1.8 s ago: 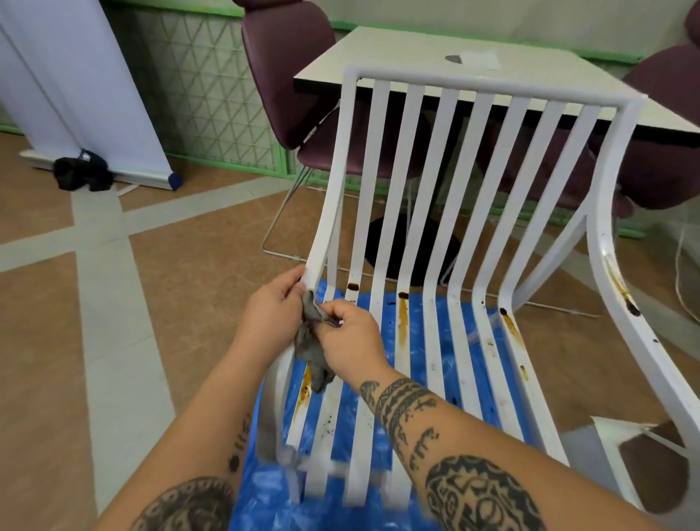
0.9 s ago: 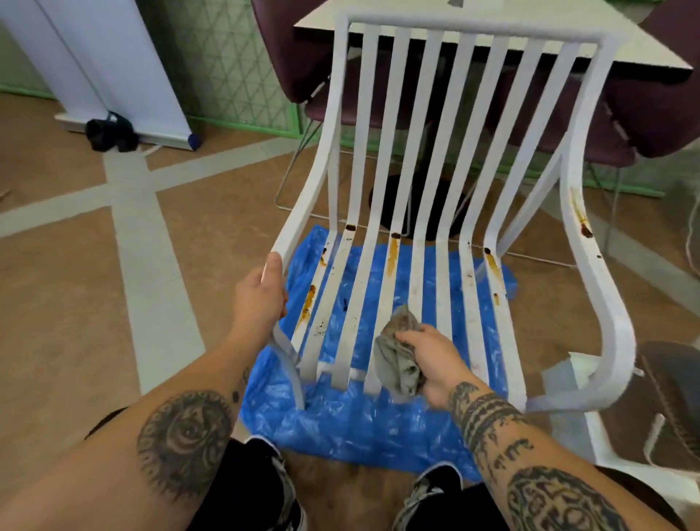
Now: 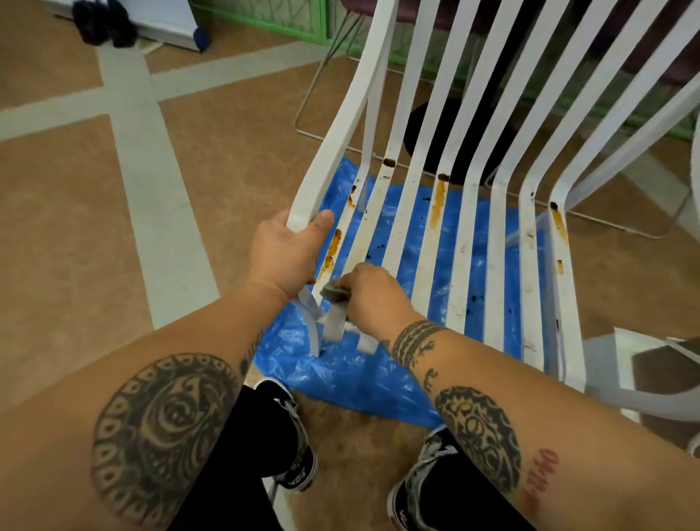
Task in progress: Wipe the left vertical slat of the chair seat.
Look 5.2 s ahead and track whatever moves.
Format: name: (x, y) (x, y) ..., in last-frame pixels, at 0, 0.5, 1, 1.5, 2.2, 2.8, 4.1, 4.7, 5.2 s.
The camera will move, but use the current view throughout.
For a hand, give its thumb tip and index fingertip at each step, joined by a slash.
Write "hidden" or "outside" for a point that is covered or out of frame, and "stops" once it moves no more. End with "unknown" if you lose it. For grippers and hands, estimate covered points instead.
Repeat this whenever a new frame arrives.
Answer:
grey cleaning cloth: (335, 293) (334, 298) (347, 278) (412, 267) (356, 263) (375, 204) (368, 250) (377, 191) (371, 212)
left hand: (326, 209)/(317, 227) (327, 209)/(318, 228) (327, 208)/(317, 222) (362, 224)/(365, 205) (339, 265)/(343, 273) (341, 262)/(346, 278) (329, 224)/(321, 218) (345, 231)/(341, 234) (358, 228)/(355, 234)
right hand: (356, 295)/(340, 283) (355, 301)/(330, 287) (367, 292)/(342, 279) (416, 250)/(410, 245) (365, 259)/(352, 256) (380, 198)/(377, 197) (378, 251)/(363, 243) (389, 188)/(391, 195) (379, 209)/(372, 208)

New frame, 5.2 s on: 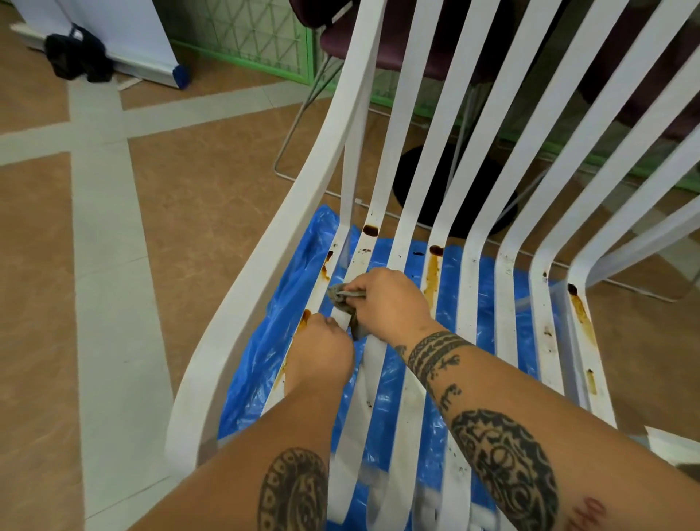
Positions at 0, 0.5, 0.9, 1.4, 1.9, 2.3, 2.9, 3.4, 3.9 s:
grey cleaning cloth: (343, 299) (374, 239) (358, 253) (364, 201) (360, 243) (377, 262) (352, 291) (353, 254) (366, 220)
left hand: (326, 322)/(323, 326) (332, 305)/(341, 329) (330, 305)/(341, 328) (333, 304)/(338, 324) (332, 307)/(337, 327) (327, 311)/(339, 330) (343, 309)/(341, 305) (325, 328)/(332, 303) (326, 326)/(331, 303)
right hand: (355, 296)/(345, 293) (381, 227)/(378, 235) (372, 260)/(360, 250) (387, 213)/(369, 198) (375, 244)/(358, 232) (384, 249)/(364, 247) (372, 287)/(355, 271) (375, 260)/(357, 249) (383, 228)/(374, 217)

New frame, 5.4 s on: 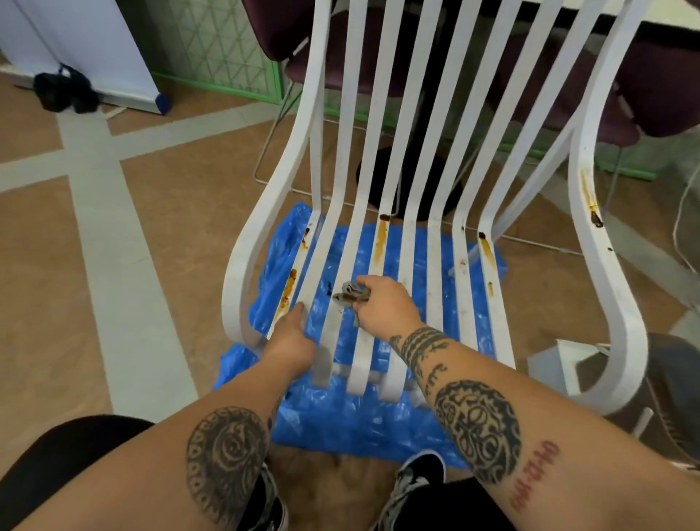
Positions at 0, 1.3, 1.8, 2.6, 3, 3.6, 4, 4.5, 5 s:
grey cleaning cloth: (351, 293) (327, 337) (328, 321) (338, 273) (344, 235) (353, 200) (344, 229) (337, 287) (399, 224)
left hand: (308, 336)/(296, 300) (297, 291)/(288, 311) (296, 261)/(302, 278) (307, 253)/(305, 257) (345, 256)/(315, 252) (345, 258)/(314, 254) (332, 249)/(318, 257) (313, 238)/(306, 242) (351, 251)/(334, 231)
right hand: (359, 303)/(357, 281) (342, 345)/(327, 327) (336, 327)/(325, 316) (351, 274)/(344, 272) (358, 241)/(351, 236) (367, 204)/(357, 192) (358, 232)/(350, 226) (347, 291)/(334, 285) (400, 228)/(395, 225)

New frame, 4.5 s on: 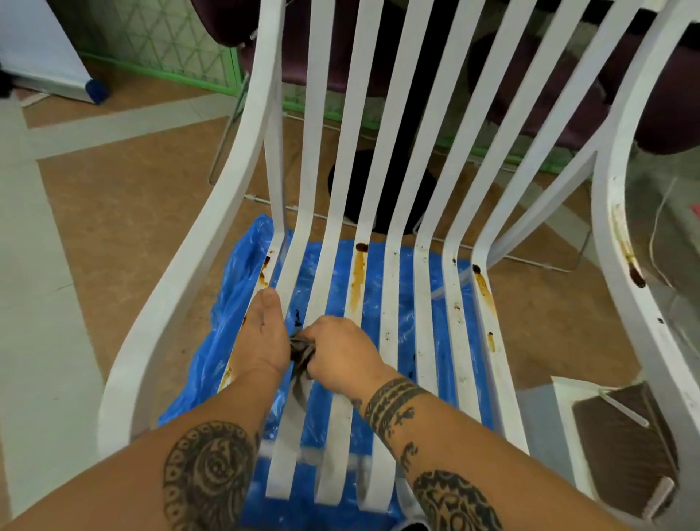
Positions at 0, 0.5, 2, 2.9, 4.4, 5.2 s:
grey cleaning cloth: (301, 353) (380, 264) (353, 252) (349, 299) (334, 419) outside
left hand: (266, 290)/(260, 288) (319, 301)/(297, 272) (323, 305)/(316, 276) (323, 306)/(316, 278) (304, 359)/(289, 325) (269, 457)/(263, 385)
right hand: (314, 359)/(297, 349) (382, 269)/(375, 264) (369, 255)/(361, 253) (365, 304)/(357, 299) (342, 424)/(325, 403) outside/(334, 526)

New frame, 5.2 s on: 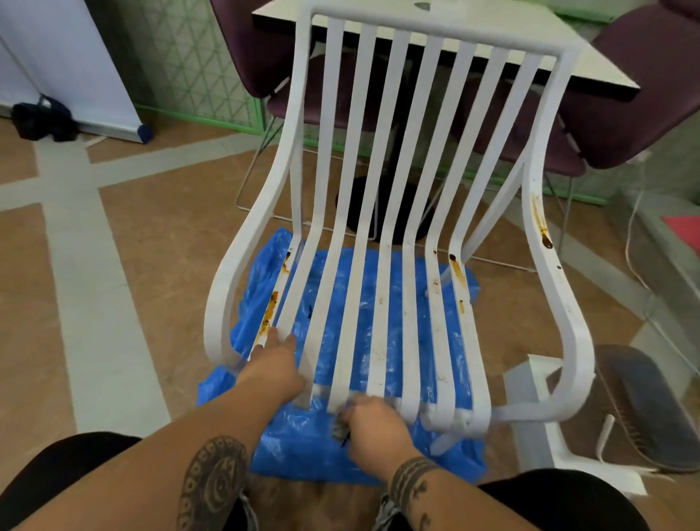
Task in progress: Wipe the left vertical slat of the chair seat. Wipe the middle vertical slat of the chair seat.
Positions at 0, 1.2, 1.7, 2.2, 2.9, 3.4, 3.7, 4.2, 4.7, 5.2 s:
grey cleaning cloth: (342, 427) (377, 334) (355, 352) (391, 370) (417, 346) (431, 339) (432, 307) (407, 255) (385, 243) (397, 241)
left hand: (294, 378)/(289, 332) (335, 329)/(344, 326) (343, 330)/(376, 321) (367, 330)/(377, 332) (383, 299)/(374, 288) (409, 315)/(421, 323) (371, 291)/(381, 289) (358, 277)/(355, 261) stops
right hand: (352, 431)/(341, 424) (440, 308)/(418, 304) (376, 307)/(393, 270) (401, 358)/(408, 359) (435, 325)/(424, 321) (432, 312)/(427, 310) (434, 284)/(431, 283) (407, 241)/(406, 248) (394, 248)/(394, 248) (401, 235)/(405, 244)

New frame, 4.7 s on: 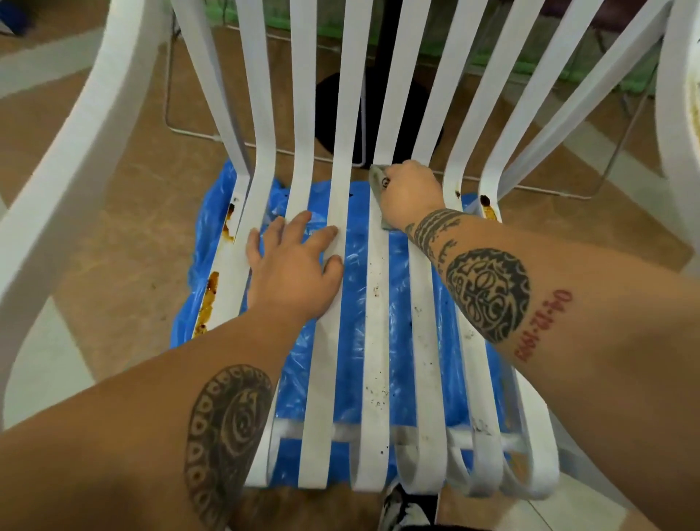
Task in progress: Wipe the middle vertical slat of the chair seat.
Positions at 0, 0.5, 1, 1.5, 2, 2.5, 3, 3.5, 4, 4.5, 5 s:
grey cleaning cloth: (380, 184) (398, 182) (374, 222) (373, 204) (376, 215) (371, 232) (378, 237) (393, 307) (362, 342) (365, 371) (372, 418)
left hand: (333, 252)/(330, 223) (334, 254)/(332, 226) (334, 252)/(332, 225) (336, 252)/(331, 224) (336, 252)/(332, 223) (336, 253)/(332, 224) (338, 253)/(332, 224) (334, 249)/(329, 217) (322, 325)/(308, 274) (317, 373)/(304, 304) (313, 400)/(317, 344)
right hand: (394, 192)/(393, 192) (406, 171)/(412, 187) (384, 223)/(392, 235) (396, 221)/(380, 208) (393, 227)/(380, 219) (393, 250)/(379, 246) (401, 255)/(387, 249) (401, 289)/(402, 303) (382, 352)/(363, 338) (391, 386)/(371, 380) (397, 426)/(395, 456)

